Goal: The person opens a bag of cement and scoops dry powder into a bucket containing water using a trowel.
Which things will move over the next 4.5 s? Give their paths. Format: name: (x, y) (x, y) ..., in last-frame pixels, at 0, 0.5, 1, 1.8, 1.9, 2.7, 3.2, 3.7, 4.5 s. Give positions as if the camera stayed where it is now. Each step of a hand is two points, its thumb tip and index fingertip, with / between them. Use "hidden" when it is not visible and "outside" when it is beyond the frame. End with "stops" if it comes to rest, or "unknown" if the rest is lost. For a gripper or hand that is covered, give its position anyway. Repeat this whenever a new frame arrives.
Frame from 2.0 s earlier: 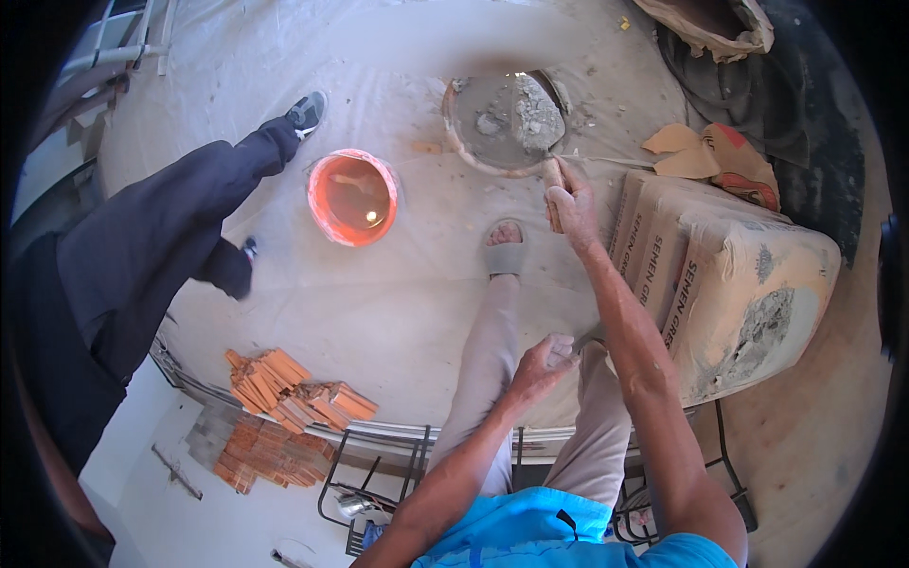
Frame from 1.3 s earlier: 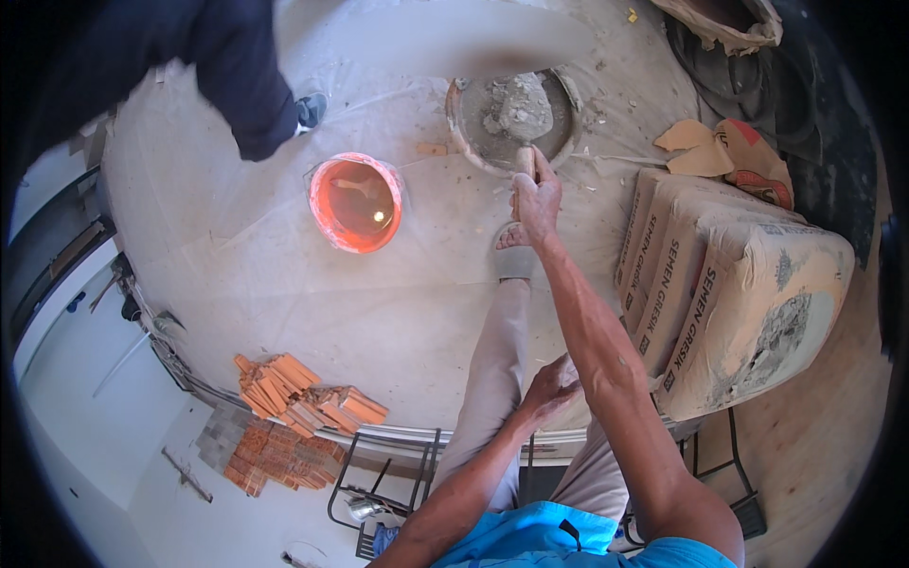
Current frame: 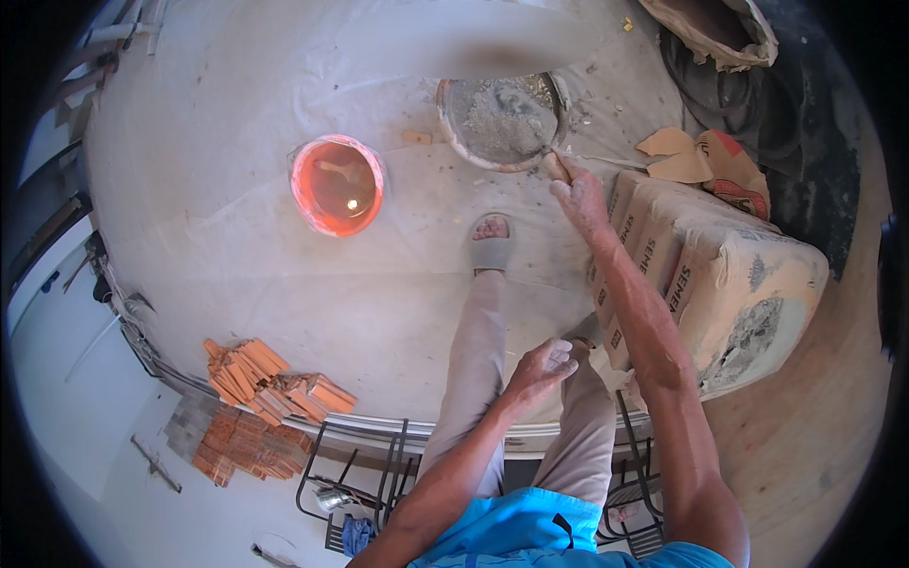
wooden-handled metal trowel: (543, 146) (541, 133) (579, 181) (753, 352) (753, 353) (752, 372) (706, 415) (685, 443) (709, 399)
left hand: (575, 365)/(568, 351) (581, 359)/(573, 346) (566, 352)/(561, 337) (555, 363)/(549, 348) (552, 364)/(546, 351) (553, 366)/(546, 353) (564, 360)/(556, 342) (561, 345)/(552, 325) (560, 336)/(552, 319)
right hand: (558, 183)/(555, 147) (567, 170)/(552, 126) (583, 265)/(591, 205) (742, 396)/(762, 364) (740, 398)/(757, 366) (744, 413)/(758, 385) (693, 454)/(699, 420) (677, 480)/(679, 448) (713, 421)/(703, 404)

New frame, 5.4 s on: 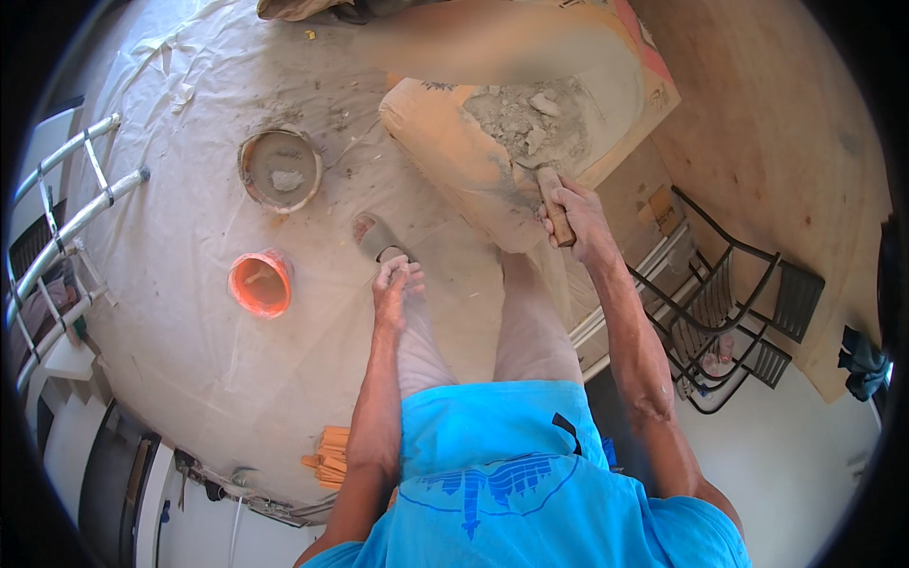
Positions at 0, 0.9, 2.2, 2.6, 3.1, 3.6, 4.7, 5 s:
wooden-handled metal trowel: (543, 169) (550, 179) (417, 157) (331, 168) (313, 175) (308, 175) (309, 164) (296, 154)
left hand: (406, 264)/(406, 258) (416, 271)/(415, 265) (431, 266)/(427, 255) (439, 260)/(432, 252) (438, 263)/(433, 257) (439, 264)/(435, 256) (429, 250)/(428, 245) (427, 247)/(428, 242)
right hand: (555, 193)/(544, 180) (568, 225)/(556, 192) (459, 202)/(438, 164) (365, 194)/(348, 171) (333, 192)/(322, 174) (327, 192)/(318, 172) (331, 168)/(314, 151) (323, 151)/(297, 144)

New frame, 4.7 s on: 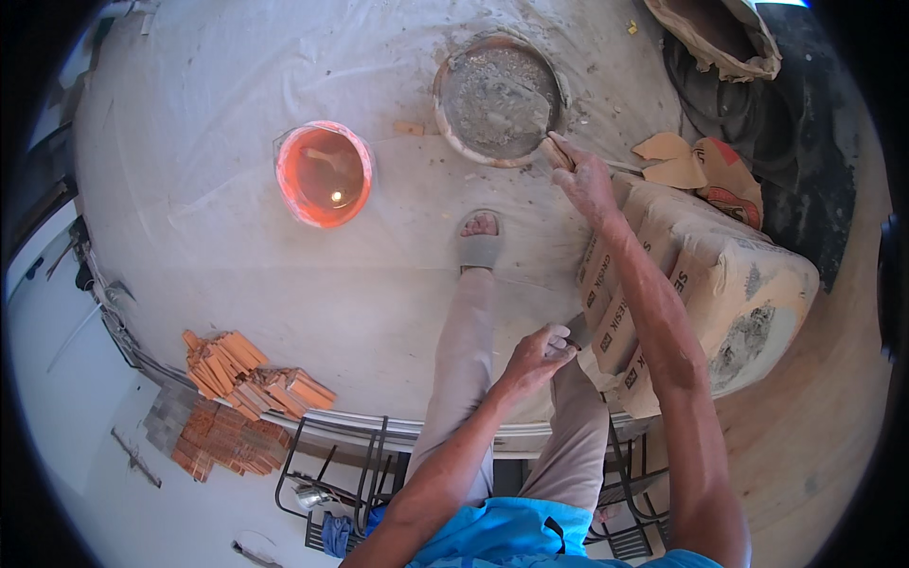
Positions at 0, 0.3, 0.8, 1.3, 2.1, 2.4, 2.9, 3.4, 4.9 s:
wooden-handled metal trowel: (538, 135) (545, 114) (548, 111) (545, 123) (668, 272) (724, 401) (728, 387) (724, 414) (707, 380)
left hand: (574, 351)/(565, 335) (577, 348)/(567, 331) (581, 344)/(570, 328) (583, 342)/(572, 324) (560, 340)/(555, 324) (550, 341)/(543, 317) (513, 365)/(515, 343) (511, 355)/(512, 336) (509, 352)/(503, 336)
right hand: (559, 171)/(556, 131) (575, 150)/(559, 108) (603, 132)/(562, 112) (593, 146)/(561, 121) (658, 356)/(674, 292) (695, 449)/(720, 416) (708, 424)/(729, 396) (705, 454)/(720, 424) (693, 413)/(704, 380)

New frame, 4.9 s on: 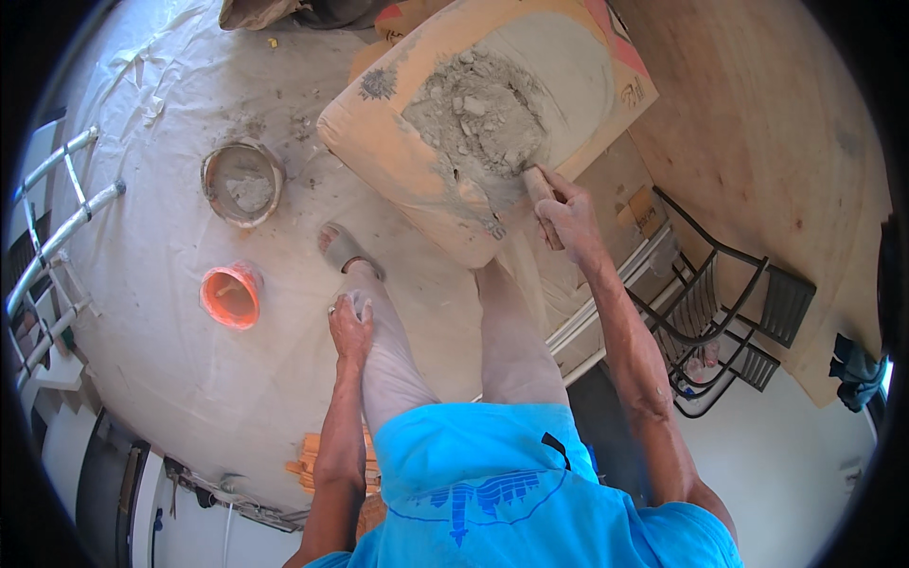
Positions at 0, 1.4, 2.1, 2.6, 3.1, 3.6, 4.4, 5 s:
wooden-handled metal trowel: (525, 166) (383, 174) (267, 182) (268, 192) (265, 194) (265, 190) (268, 186) (244, 169)
left hand: (366, 303)/(356, 295) (399, 289)/(385, 275) (403, 297)/(391, 281) (401, 303)/(389, 286) (401, 303)/(389, 286) (398, 299)/(387, 285) (399, 295)/(387, 281) (404, 288)/(392, 277)
right hand: (542, 207)/(535, 169) (435, 230)/(409, 175) (293, 198)/(280, 176) (287, 211)/(277, 187) (284, 211)/(273, 187) (285, 205)/(273, 182) (288, 197)/(274, 174) (273, 159)/(248, 166)

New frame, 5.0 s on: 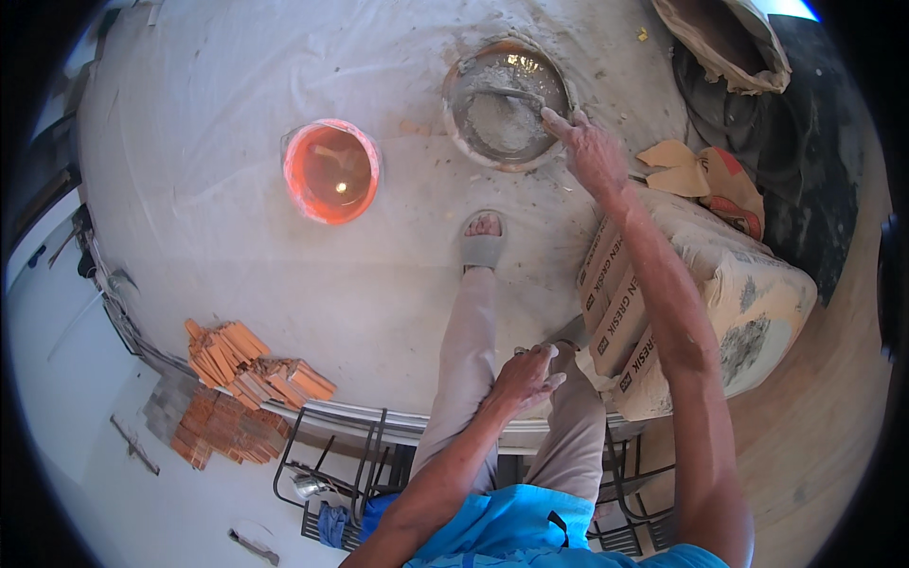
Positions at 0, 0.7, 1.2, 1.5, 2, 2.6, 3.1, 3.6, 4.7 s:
wooden-handled metal trowel: (537, 102) (548, 150) (562, 117) (544, 108) (559, 124) (540, 133) (563, 158) (705, 377) (712, 371)
left hand: (561, 378)/(548, 351) (565, 375)/(553, 352) (565, 375)/(552, 353) (565, 376)/(553, 353) (565, 376)/(551, 353) (564, 376)/(553, 353) (556, 376)/(546, 351) (544, 363)/(542, 344) (510, 370)/(499, 352)
right hand: (577, 142)/(547, 108) (594, 190)/(564, 154) (589, 168)/(571, 127) (576, 154)/(555, 115) (592, 166)/(572, 134) (569, 172)/(555, 143) (575, 216)/(576, 170) (679, 433)/(705, 394) (701, 405)/(710, 375)

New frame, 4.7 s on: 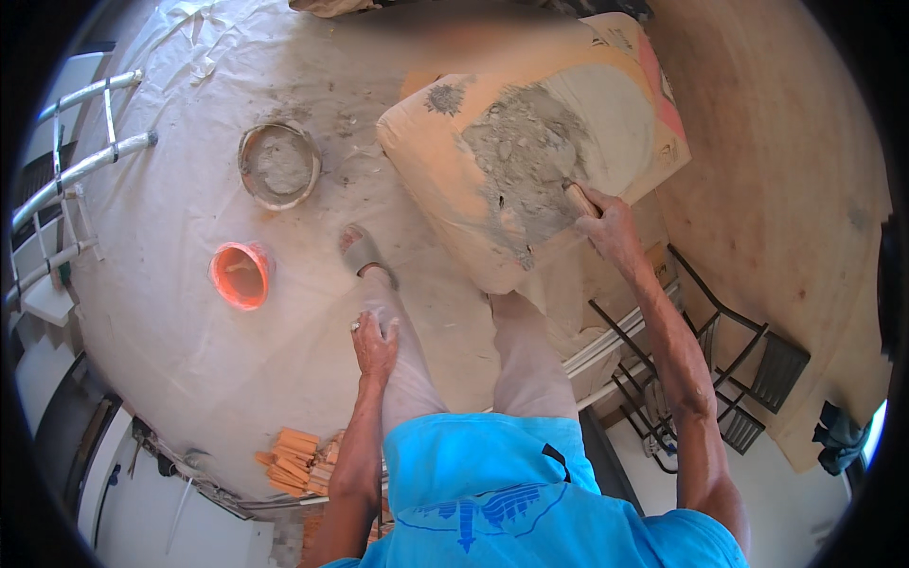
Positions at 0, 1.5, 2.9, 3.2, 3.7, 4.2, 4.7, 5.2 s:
wooden-handled metal trowel: (565, 183) (577, 202) (304, 180) (305, 181) (295, 186) (308, 178) (311, 177) (301, 173)
left hand: (394, 322)/(378, 314) (390, 321)/(378, 313) (365, 329)/(350, 317) (361, 329)/(348, 317) stops
right hand: (583, 223)/(578, 189) (601, 254)/(587, 213) (322, 206)/(317, 182) (316, 204)/(314, 180) (306, 208)/(305, 185) (321, 198)/(319, 175) (325, 197)/(321, 175) (313, 192)/(309, 172)

